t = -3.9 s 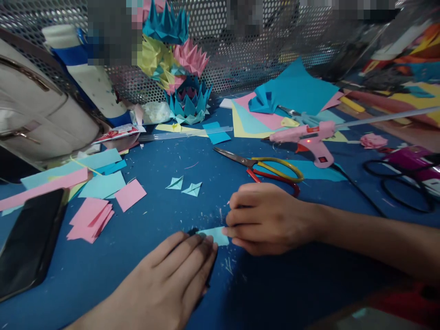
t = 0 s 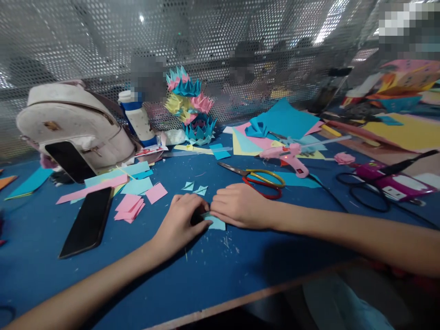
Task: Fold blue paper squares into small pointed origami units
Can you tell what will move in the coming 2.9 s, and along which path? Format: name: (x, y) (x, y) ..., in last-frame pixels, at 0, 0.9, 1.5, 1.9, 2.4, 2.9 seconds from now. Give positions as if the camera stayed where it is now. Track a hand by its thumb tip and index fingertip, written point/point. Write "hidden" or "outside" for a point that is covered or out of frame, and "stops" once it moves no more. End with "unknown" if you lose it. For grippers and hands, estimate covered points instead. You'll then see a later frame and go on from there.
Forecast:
left hand: (210, 219)/(207, 215) (205, 211)/(205, 215) (200, 226)/(210, 224) (201, 227)/(210, 227) (204, 231)/(214, 228) (211, 252)/(217, 234)
right hand: (211, 214)/(217, 214) (218, 214)/(213, 216) (222, 224)/(214, 221) (222, 224)/(215, 222) (224, 225)/(215, 223) (211, 232)/(201, 220)

